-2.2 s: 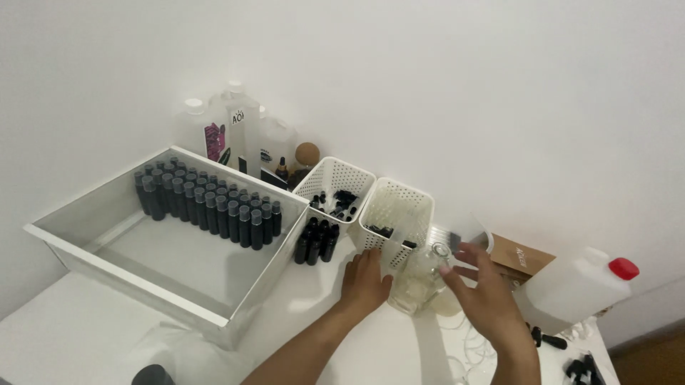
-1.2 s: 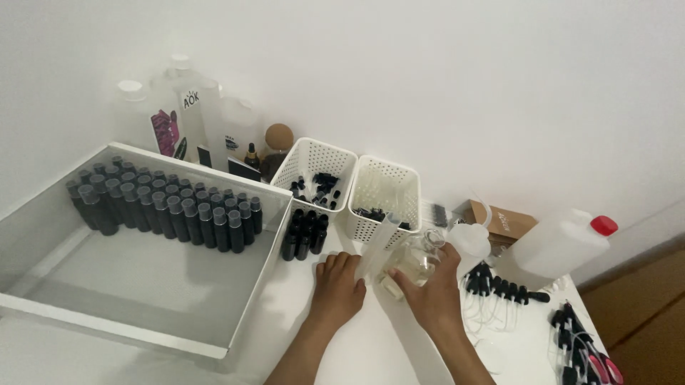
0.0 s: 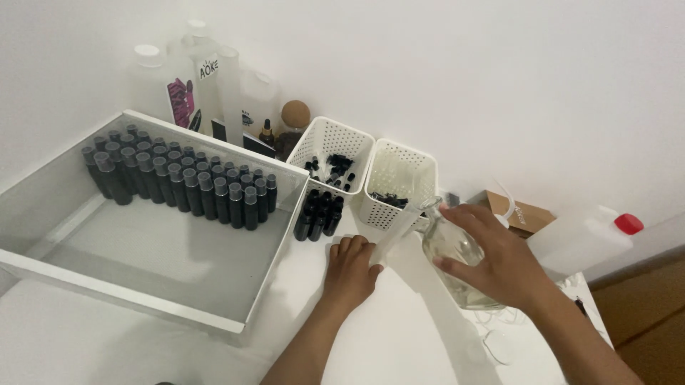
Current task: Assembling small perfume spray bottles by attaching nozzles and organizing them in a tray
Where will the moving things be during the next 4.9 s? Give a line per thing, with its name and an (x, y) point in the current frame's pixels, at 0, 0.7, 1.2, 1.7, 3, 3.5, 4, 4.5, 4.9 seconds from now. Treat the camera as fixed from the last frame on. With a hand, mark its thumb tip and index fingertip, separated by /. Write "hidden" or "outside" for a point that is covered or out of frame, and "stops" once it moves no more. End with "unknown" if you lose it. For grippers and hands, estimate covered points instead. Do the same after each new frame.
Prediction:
clear glass bottle of yellowish liquid: (460, 260) (476, 260) (482, 254) (487, 254) stops
right hand: (441, 262)/(440, 209) (445, 256)/(440, 205) (453, 253)/(437, 197) stops

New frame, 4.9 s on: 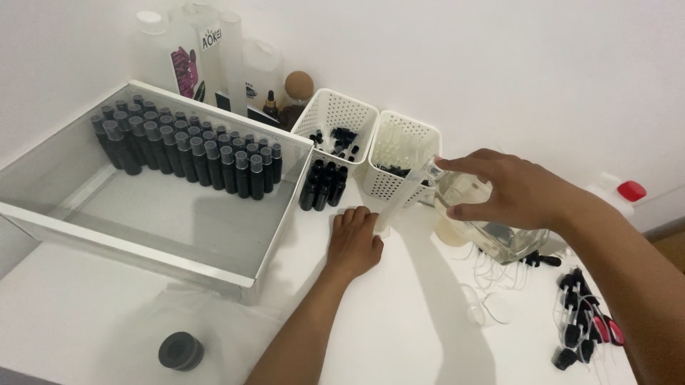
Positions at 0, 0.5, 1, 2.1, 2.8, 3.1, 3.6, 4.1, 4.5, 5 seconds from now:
clear glass bottle of yellowish liquid: (488, 215) (488, 214) (487, 214) (461, 220) (430, 215) stops
plastic squeeze bottle with bent spout: (454, 229) (454, 229) (454, 229) (454, 229) (454, 229) (454, 229) (485, 211) (555, 217) (501, 234) (508, 234)
right hand: (455, 214)/(438, 160) (454, 214)/(436, 160) (454, 214)/(437, 160) (449, 229)/(447, 159) (430, 222)/(466, 179) (504, 206)/(526, 193) (468, 226)/(489, 200) (560, 237)/(563, 198) (486, 250)/(498, 214) (496, 248)/(513, 215)

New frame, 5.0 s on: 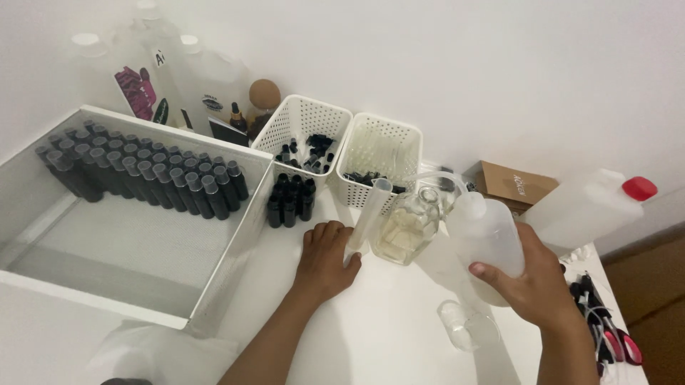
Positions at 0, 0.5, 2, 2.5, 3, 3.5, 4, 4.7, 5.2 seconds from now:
plastic squeeze bottle with bent spout: (488, 249) (490, 249) (494, 248) (492, 248) (491, 248) (489, 248) (482, 225) (462, 225) (462, 225)
small clear glass beaker: (457, 324) (457, 324) (457, 324) (457, 324) (457, 324) (457, 324) (457, 324) (457, 324) (408, 283)
left hand: (357, 256)/(351, 236) (356, 257)/(351, 238) (356, 256)/(350, 239) (356, 257)/(351, 238) (356, 256)/(351, 241) (356, 256)/(351, 239) (357, 256)/(352, 239) (341, 245)/(347, 223) (380, 309)/(367, 241)
right hand: (477, 265)/(499, 224) (481, 266)/(504, 224) (485, 261)/(505, 223) (484, 261)/(505, 223) (484, 261)/(505, 221) (480, 261)/(501, 224) (471, 236)/(492, 204) (526, 277)/(525, 250) (411, 294)/(427, 252)

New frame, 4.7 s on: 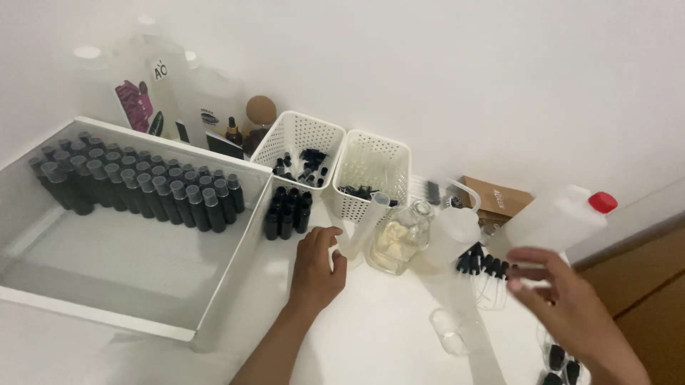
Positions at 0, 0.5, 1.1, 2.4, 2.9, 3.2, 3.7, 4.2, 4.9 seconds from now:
clear plastic measuring cylinder: (365, 226) (365, 226) (362, 225) (415, 238) (411, 236) (408, 235) (409, 230) (410, 228) (412, 225)
small clear glass beaker: (449, 332) (404, 291) (324, 232) (362, 246) stops
left hand: (336, 256)/(341, 234) (378, 316)/(364, 252) (336, 247)/(320, 217) (373, 264)/(356, 235) stops
right hand: (509, 283)/(507, 259) (406, 301)/(419, 261) (363, 217)/(380, 201) (419, 243)/(410, 220) (414, 240)/(407, 220) (413, 240)/(405, 221) (417, 238)/(409, 219) (417, 234)/(409, 215) (417, 232)/(409, 214)

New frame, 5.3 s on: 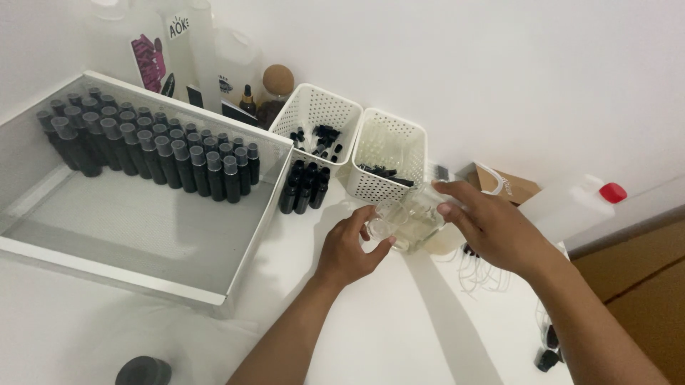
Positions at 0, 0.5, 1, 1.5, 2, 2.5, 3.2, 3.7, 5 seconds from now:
clear plastic measuring cylinder: (440, 199) (442, 194) (445, 187) (448, 180) (442, 184) (433, 194) (427, 223) (387, 191) (399, 184)
small clear glass beaker: (383, 219) (383, 220) (384, 220) (384, 220) (383, 219) (382, 218) (369, 216) (350, 206) (441, 215)
left hand: (390, 241)/(376, 211) (389, 241)/(376, 212) (388, 242)/(374, 213) (391, 241)/(375, 210) (390, 240)/(375, 210) (387, 239)/(374, 207) (377, 229)/(363, 200) (366, 222)/(345, 194) (305, 197)/(307, 184)
right hand: (445, 206)/(434, 189) (448, 199)/(439, 181) (449, 193)/(439, 176) (458, 194)/(447, 170) (450, 196)/(440, 177) (436, 202)/(426, 191) (409, 218)/(405, 194) (391, 179)/(410, 165) (424, 227)/(444, 198)

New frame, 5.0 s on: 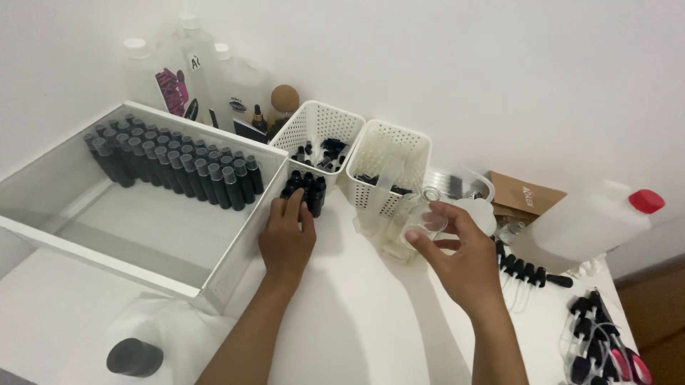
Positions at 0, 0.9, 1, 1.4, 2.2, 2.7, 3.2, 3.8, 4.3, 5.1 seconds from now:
small clear glass beaker: (426, 222) (428, 228) (426, 228) (430, 226) (464, 161) (425, 145) (411, 145) (403, 139) (396, 132) (390, 129)
small black perfume vial: (296, 200) (339, 237) (340, 238) (347, 222) (373, 169) (380, 175) (375, 174) (372, 169) (368, 166) (367, 164)
left hand: (300, 205)/(302, 193) (343, 241)/(342, 222) (345, 247)/(344, 221) (352, 231)/(347, 209) (376, 179)/(371, 150) (384, 186)/(384, 155) (376, 182)/(379, 152) (374, 177)/(376, 147) (371, 175)/(373, 145) (368, 174)/(370, 144)
right hand: (405, 235)/(433, 206) (416, 241)/(429, 209) (415, 240)/(428, 208) (418, 239)/(431, 206) (459, 170)/(478, 135) (416, 165)/(433, 124) (409, 161)/(416, 122) (406, 155)/(408, 117) (400, 151)/(400, 110) (395, 147)/(393, 108)

